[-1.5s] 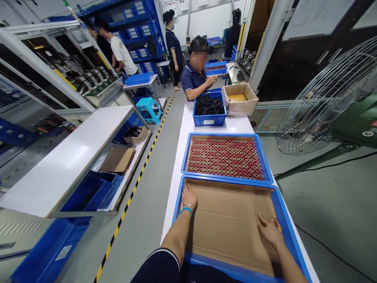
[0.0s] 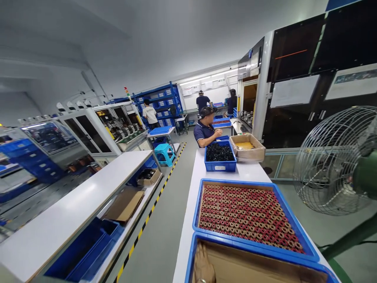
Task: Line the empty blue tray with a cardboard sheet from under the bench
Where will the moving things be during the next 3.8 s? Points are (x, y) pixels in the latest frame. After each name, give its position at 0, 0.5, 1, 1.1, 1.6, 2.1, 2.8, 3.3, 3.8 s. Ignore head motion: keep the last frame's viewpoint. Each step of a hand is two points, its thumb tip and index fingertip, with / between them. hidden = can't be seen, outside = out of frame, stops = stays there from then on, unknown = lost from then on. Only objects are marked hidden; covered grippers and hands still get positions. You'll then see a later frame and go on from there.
brown cardboard sheet: (259, 272) (237, 262) (243, 264) outside outside outside outside outside outside
left hand: (209, 263)/(203, 245) (207, 259)/(204, 244) (208, 257)/(204, 243) (209, 258)/(207, 244) (213, 262)/(216, 245) (251, 270)/(252, 254) (254, 270)/(253, 254) outside/(250, 264) outside

